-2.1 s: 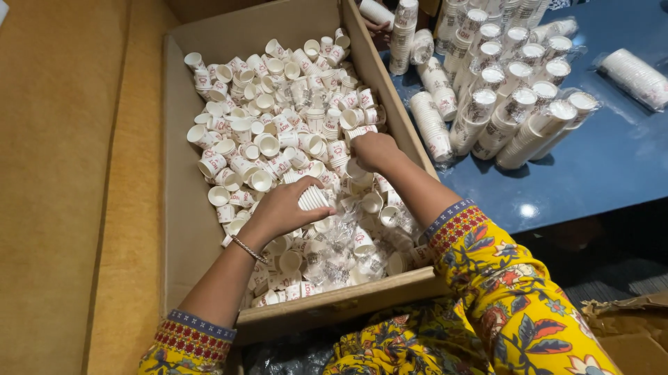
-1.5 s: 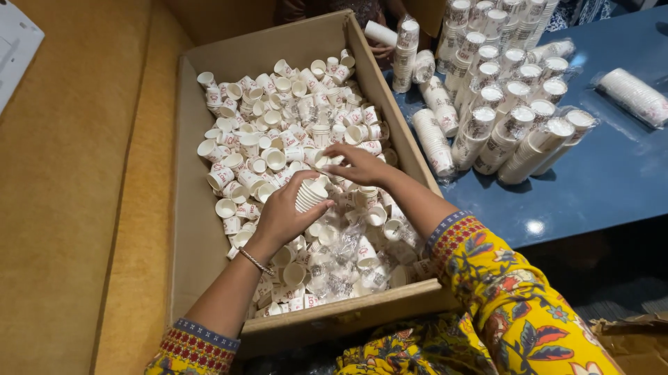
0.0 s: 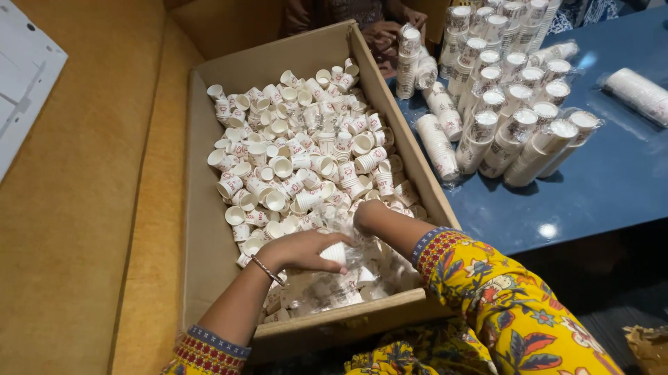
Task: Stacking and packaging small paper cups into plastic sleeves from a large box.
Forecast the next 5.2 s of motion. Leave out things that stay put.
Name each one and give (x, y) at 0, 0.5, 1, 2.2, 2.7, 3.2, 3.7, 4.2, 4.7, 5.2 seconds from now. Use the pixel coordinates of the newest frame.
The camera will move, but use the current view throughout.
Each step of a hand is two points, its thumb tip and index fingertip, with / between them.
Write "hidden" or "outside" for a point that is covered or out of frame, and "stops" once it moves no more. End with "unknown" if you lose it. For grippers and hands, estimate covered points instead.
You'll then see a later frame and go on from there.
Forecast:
stack of nested white paper cups: (331, 254) (317, 225) (318, 206) (318, 207) (336, 229) (317, 198) (318, 219) (344, 232) (346, 231) (335, 218)
left hand: (343, 273)/(352, 244) (329, 242)/(326, 212) (338, 215)/(320, 174) (338, 217)/(322, 188) (351, 247)/(351, 216) (334, 203)/(316, 167) (333, 235)/(333, 215) (355, 250)/(359, 216) (357, 249)/(358, 214) (348, 234)/(343, 198)
right hand: (367, 236)/(363, 222) (361, 199)/(360, 189) (334, 161)/(326, 183) (315, 186)/(306, 170) (365, 251)/(356, 233) (341, 182)/(333, 161) (321, 201)/(308, 187) (390, 237)/(388, 228) (376, 258)/(372, 245) (353, 221)/(357, 209)

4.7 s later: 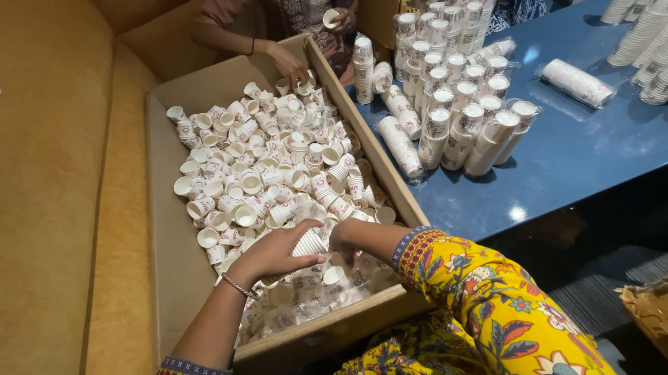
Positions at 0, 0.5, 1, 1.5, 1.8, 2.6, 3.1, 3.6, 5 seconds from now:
stack of nested white paper cups: (308, 245) (295, 233) (282, 213) (280, 209) (285, 213) (288, 223) (283, 217) (278, 211) (287, 217)
left hand: (321, 261)/(319, 225) (310, 247)/(302, 212) (300, 222)/(278, 182) (297, 223)/(276, 182) (300, 225)/(285, 190) (306, 231)/(295, 204) (299, 221)/(282, 200) (293, 220)/(284, 191) (301, 222)/(291, 197)
right hand: (349, 265)/(344, 252) (318, 232)/(321, 220) (293, 184)/(301, 196) (286, 213)/(301, 207) (296, 176)/(290, 182) (340, 279)/(319, 257) (302, 192)/(311, 190) (288, 202)/(300, 216) (314, 198)/(287, 167)

